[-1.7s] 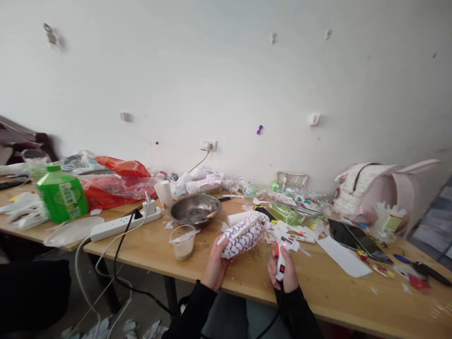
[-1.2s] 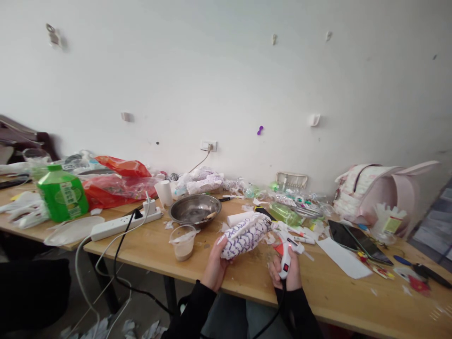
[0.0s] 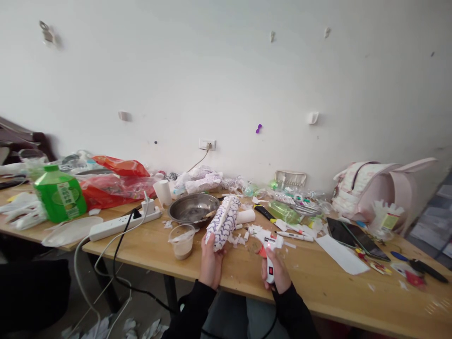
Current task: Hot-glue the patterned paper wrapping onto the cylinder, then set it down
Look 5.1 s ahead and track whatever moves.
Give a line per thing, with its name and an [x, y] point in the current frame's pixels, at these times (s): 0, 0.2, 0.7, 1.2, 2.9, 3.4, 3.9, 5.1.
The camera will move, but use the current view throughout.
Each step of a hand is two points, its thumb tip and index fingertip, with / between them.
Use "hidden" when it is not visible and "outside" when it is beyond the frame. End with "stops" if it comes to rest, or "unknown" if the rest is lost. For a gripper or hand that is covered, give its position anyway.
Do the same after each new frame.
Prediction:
cylinder wrapped in purple-patterned paper: [223, 222] [226, 223] [232, 227] [236, 228] stops
white hot glue gun with red trigger: [269, 250] [273, 247] [296, 252] [294, 224] hidden [283, 217] [289, 222] [282, 249]
right hand: [268, 247]/[255, 252] [269, 244]/[263, 266] [297, 250]/[288, 245] [268, 225]/[276, 224] unknown

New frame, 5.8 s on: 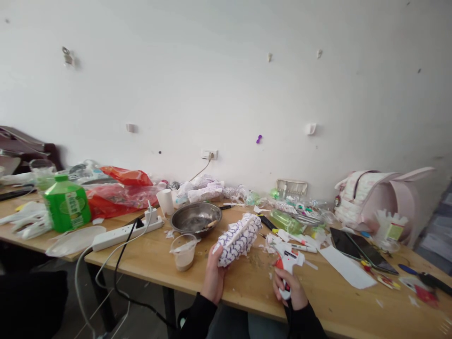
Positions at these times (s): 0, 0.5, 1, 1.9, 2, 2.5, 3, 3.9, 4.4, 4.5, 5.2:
cylinder wrapped in purple-patterned paper: [238, 239] [238, 239] [238, 239] [237, 237] [237, 237] [238, 238] [227, 234] [232, 233] stops
white hot glue gun with red trigger: [287, 259] [291, 259] [289, 260] [287, 262] [286, 262] [279, 262] [275, 266] [270, 265] stops
left hand: [221, 246]/[223, 240] [221, 246]/[223, 240] [221, 246]/[222, 239] [219, 244]/[224, 240] [220, 244]/[225, 240] [221, 245]/[227, 242] [231, 254]/[219, 241] [236, 261]/[221, 238] stops

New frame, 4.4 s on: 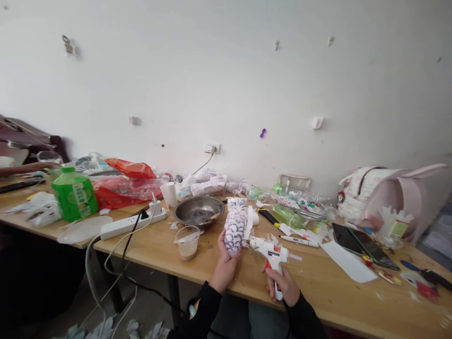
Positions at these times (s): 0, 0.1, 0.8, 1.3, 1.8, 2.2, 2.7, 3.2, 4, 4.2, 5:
right hand: [266, 266]/[262, 271] [265, 266]/[262, 271] [263, 266]/[266, 278] [263, 268]/[266, 279] [265, 265]/[265, 273] [266, 263]/[264, 269] [265, 264]/[265, 272] [262, 267]/[264, 278] [261, 271]/[263, 281] [259, 272]/[260, 275] [262, 270]/[260, 277]

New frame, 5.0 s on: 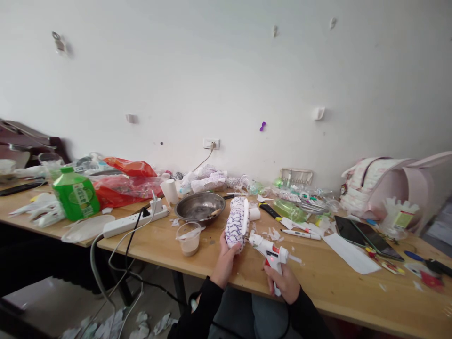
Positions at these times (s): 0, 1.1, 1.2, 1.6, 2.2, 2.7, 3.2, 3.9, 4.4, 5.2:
cylinder wrapped in purple-patterned paper: [237, 224] [246, 229] [246, 230] [247, 230] [247, 231] [249, 232] [249, 232] [244, 225] [245, 229] [249, 236]
white hot glue gun with red trigger: [273, 255] [279, 254] [279, 254] [280, 255] [281, 255] [283, 254] [285, 254] [287, 248] [293, 248] [293, 254]
left hand: [238, 240]/[228, 228] [239, 242]/[237, 231] [238, 242]/[238, 231] [238, 242]/[239, 232] [238, 242]/[239, 232] [238, 243]/[240, 232] [237, 245]/[238, 232] [237, 248]/[230, 228] unknown
right hand: [263, 265]/[262, 271] [270, 263]/[271, 274] [270, 263]/[272, 275] [271, 263]/[274, 277] [272, 263]/[275, 278] [274, 261]/[280, 288] [275, 260]/[282, 287] [279, 253]/[270, 255] [284, 251]/[274, 252] [282, 257]/[272, 254]

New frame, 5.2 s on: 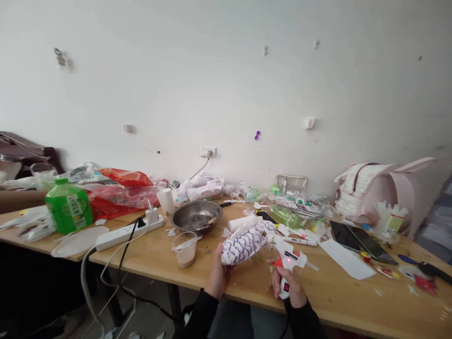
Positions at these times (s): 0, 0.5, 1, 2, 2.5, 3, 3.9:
cylinder wrapped in purple-patterned paper: [245, 244] [249, 248] [251, 246] stops
white hot glue gun with red trigger: [288, 261] [285, 264] [283, 263] [312, 258] [310, 263] stops
left hand: [222, 242]/[234, 242] [225, 242]/[236, 240] [226, 243]/[236, 239] [234, 246]/[237, 244] [234, 245]/[232, 243] [221, 243]/[225, 237] [221, 237]/[220, 238]
right hand: [278, 264]/[268, 262] [276, 268]/[269, 275] [273, 269]/[269, 277] [308, 254]/[308, 266] [316, 266]/[313, 277] unknown

